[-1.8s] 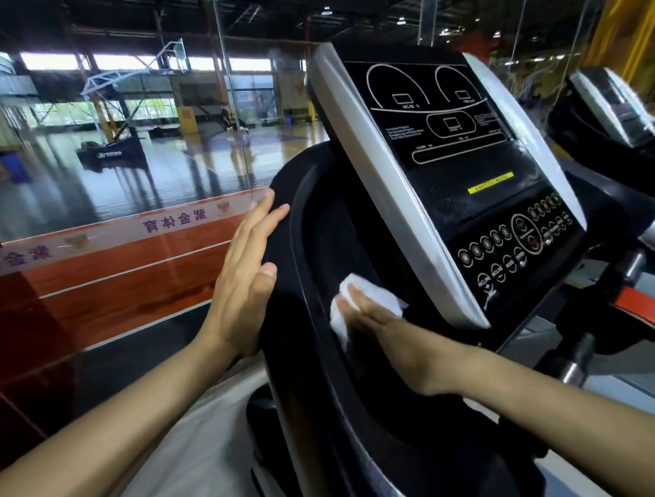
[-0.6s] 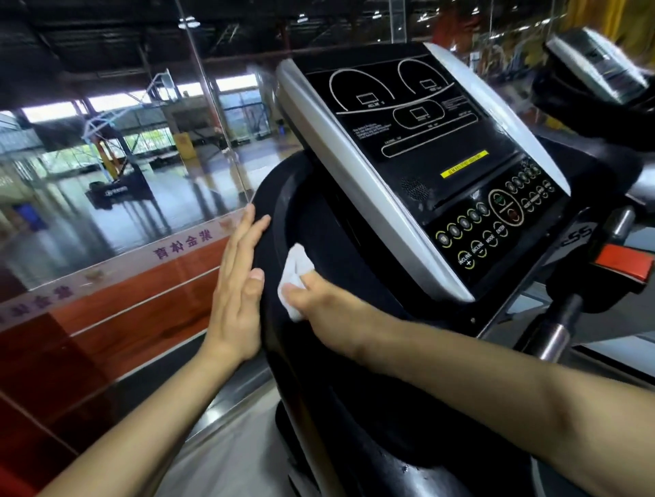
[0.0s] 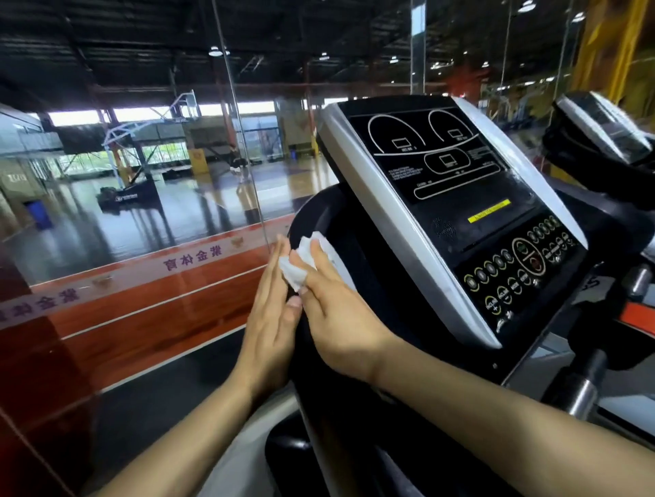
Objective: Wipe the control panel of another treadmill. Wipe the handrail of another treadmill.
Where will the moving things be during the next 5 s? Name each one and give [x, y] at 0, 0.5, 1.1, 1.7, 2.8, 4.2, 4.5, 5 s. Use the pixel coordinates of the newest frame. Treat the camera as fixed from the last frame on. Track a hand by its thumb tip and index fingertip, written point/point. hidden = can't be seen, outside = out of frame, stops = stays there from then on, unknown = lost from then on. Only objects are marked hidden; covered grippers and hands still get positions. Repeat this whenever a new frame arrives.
white cleaning wipe: [312, 260] [325, 353] outside [534, 395] [455, 448] [564, 367] [599, 360] [592, 373]
left hand: [299, 286]/[286, 245] [282, 290]/[281, 249] [392, 394]/[406, 375] [397, 410]/[379, 435] [403, 409]/[393, 436] outside/[565, 432] outside/[571, 426] outside/[567, 437]
right hand: [305, 285]/[284, 249] [343, 396]/[303, 351] outside [534, 367]/[537, 379] [479, 437]/[444, 437] [598, 377]/[565, 358] [615, 416]/[600, 373] [603, 401]/[566, 386]

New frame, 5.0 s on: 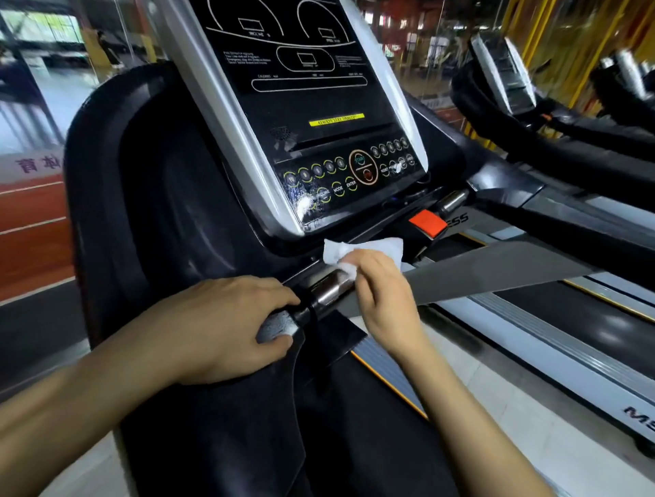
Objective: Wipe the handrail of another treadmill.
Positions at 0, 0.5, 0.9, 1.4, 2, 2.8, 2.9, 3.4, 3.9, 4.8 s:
white cleaning wipe: [362, 253] [365, 258] [365, 259] [367, 249] [304, 277] [162, 249] [102, 253] [95, 318] [78, 250] [139, 412]
left hand: [303, 332]/[314, 291] [285, 316]/[268, 301] [285, 318]/[265, 304] [230, 306]/[242, 291] [177, 281]/[188, 297] [83, 197]/[131, 191] [86, 199]/[132, 193] [53, 201]/[133, 190] [60, 199]/[128, 184] [84, 243]/[128, 234]
right hand: [363, 273]/[344, 264] [349, 271]/[335, 266] [348, 270]/[333, 272] [380, 273]/[373, 241] [350, 299]/[321, 290] [174, 248]/[156, 230] [121, 280]/[94, 257] [91, 332]/[104, 304] [80, 276]/[80, 224] [137, 443]/[141, 404]

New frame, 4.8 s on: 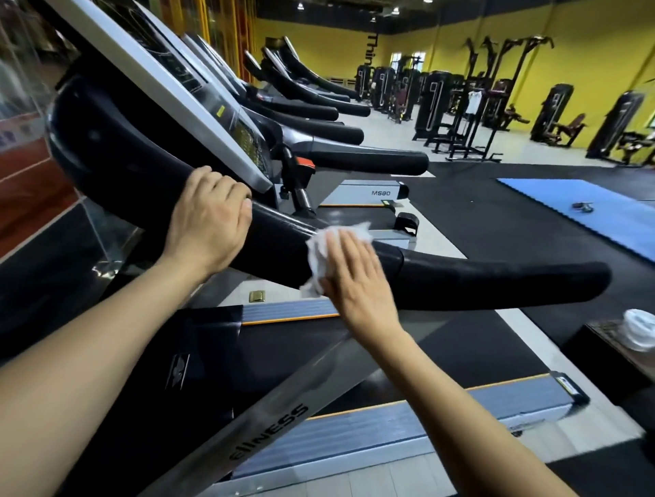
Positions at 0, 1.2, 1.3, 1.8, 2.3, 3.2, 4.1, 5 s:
white cleaning wipe: [330, 254] [382, 249] [396, 258] [442, 243] [573, 252] [578, 270] [553, 292] [497, 270]
left hand: [246, 197]/[241, 194] [368, 261]/[363, 236] [368, 257]/[363, 238] [422, 259]/[421, 240] [472, 266]/[457, 257] [515, 267]/[503, 254] [512, 267]/[502, 254] [453, 271]/[446, 256]
right hand: [331, 275]/[341, 234] [386, 251]/[381, 238] [407, 258]/[403, 244] [424, 262]/[421, 257] [584, 259]/[572, 267] [572, 279]/[578, 263] [549, 293]/[562, 301] [483, 276]/[506, 263]

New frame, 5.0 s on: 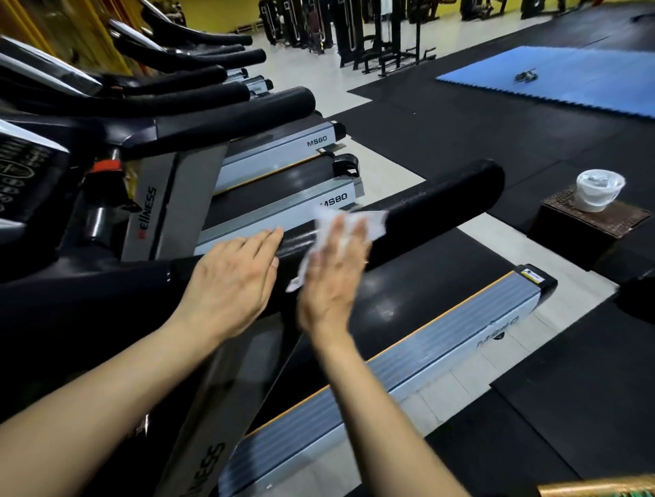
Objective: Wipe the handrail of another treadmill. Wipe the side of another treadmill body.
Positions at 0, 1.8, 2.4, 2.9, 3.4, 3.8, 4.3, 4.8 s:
white cleaning wipe: [336, 234] [370, 227] [442, 184] [443, 215] [349, 263] [313, 283] [295, 328] [294, 321]
left hand: [270, 262]/[268, 239] [257, 273]/[254, 233] [326, 219]/[316, 200] [320, 221]/[313, 218] [304, 280]/[310, 239] [220, 352]/[239, 299] [210, 420]/[227, 370] [209, 437]/[215, 388]
right hand: [319, 249]/[345, 219] [359, 233]/[364, 205] [446, 183]/[437, 170] [430, 221]/[451, 208] [331, 286]/[354, 254] [298, 309]/[312, 276] [307, 342]/[305, 320] [301, 321]/[324, 301]

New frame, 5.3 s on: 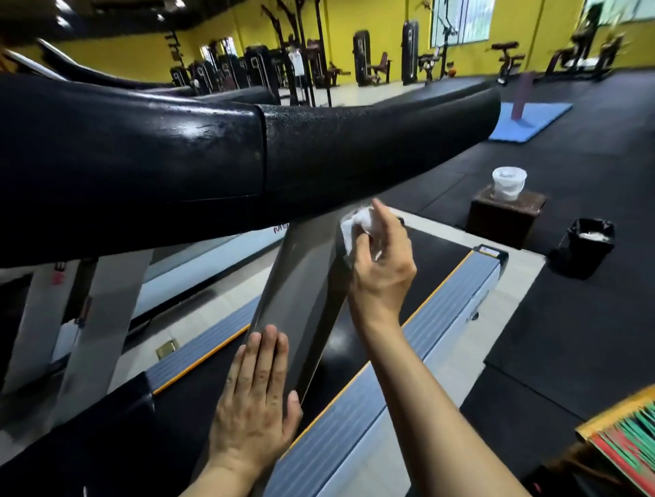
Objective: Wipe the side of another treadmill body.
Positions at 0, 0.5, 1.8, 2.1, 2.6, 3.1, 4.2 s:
white cleaning wipe: [358, 227] [348, 227] [339, 259] [320, 318] [305, 271] [266, 348] [269, 422]
left hand: [288, 390]/[276, 334] [268, 407]/[264, 356] [264, 431]/[250, 394] [266, 430]/[251, 394] [260, 426]/[250, 396] outside outside
right hand: [363, 238]/[376, 203] [293, 251]/[289, 240] [321, 272]/[320, 230] [297, 332]/[301, 299] [263, 299]/[268, 276] [234, 382]/[233, 343] [239, 441]/[253, 402]

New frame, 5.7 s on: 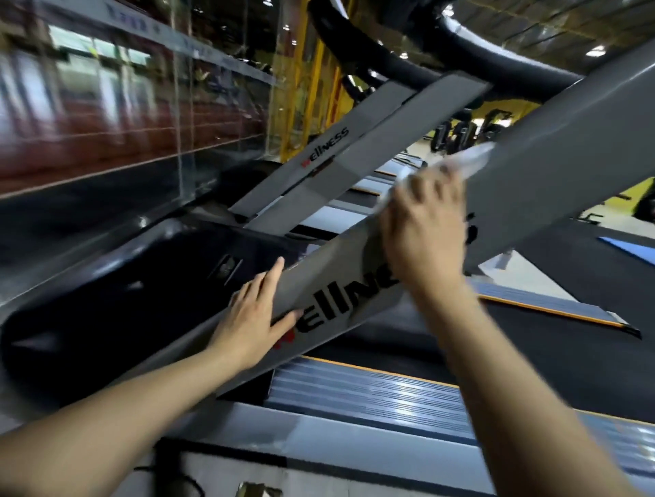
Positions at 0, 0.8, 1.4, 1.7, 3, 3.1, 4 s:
white cleaning wipe: [446, 169] [311, 250] [316, 268] [425, 229] [287, 255] [262, 273] [330, 285]
left hand: [301, 309]/[282, 254] [262, 315]/[266, 276] [256, 313]/[283, 271] [259, 327]/[275, 275] [192, 371]/[201, 322] [183, 373]/[192, 333] [209, 347]/[219, 301]
right hand: [396, 201]/[407, 190] [283, 276]/[291, 272] [291, 264]/[337, 259] [401, 216]/[454, 221] [266, 278]/[280, 267] [242, 296]/[254, 280] [308, 268]/[353, 280]

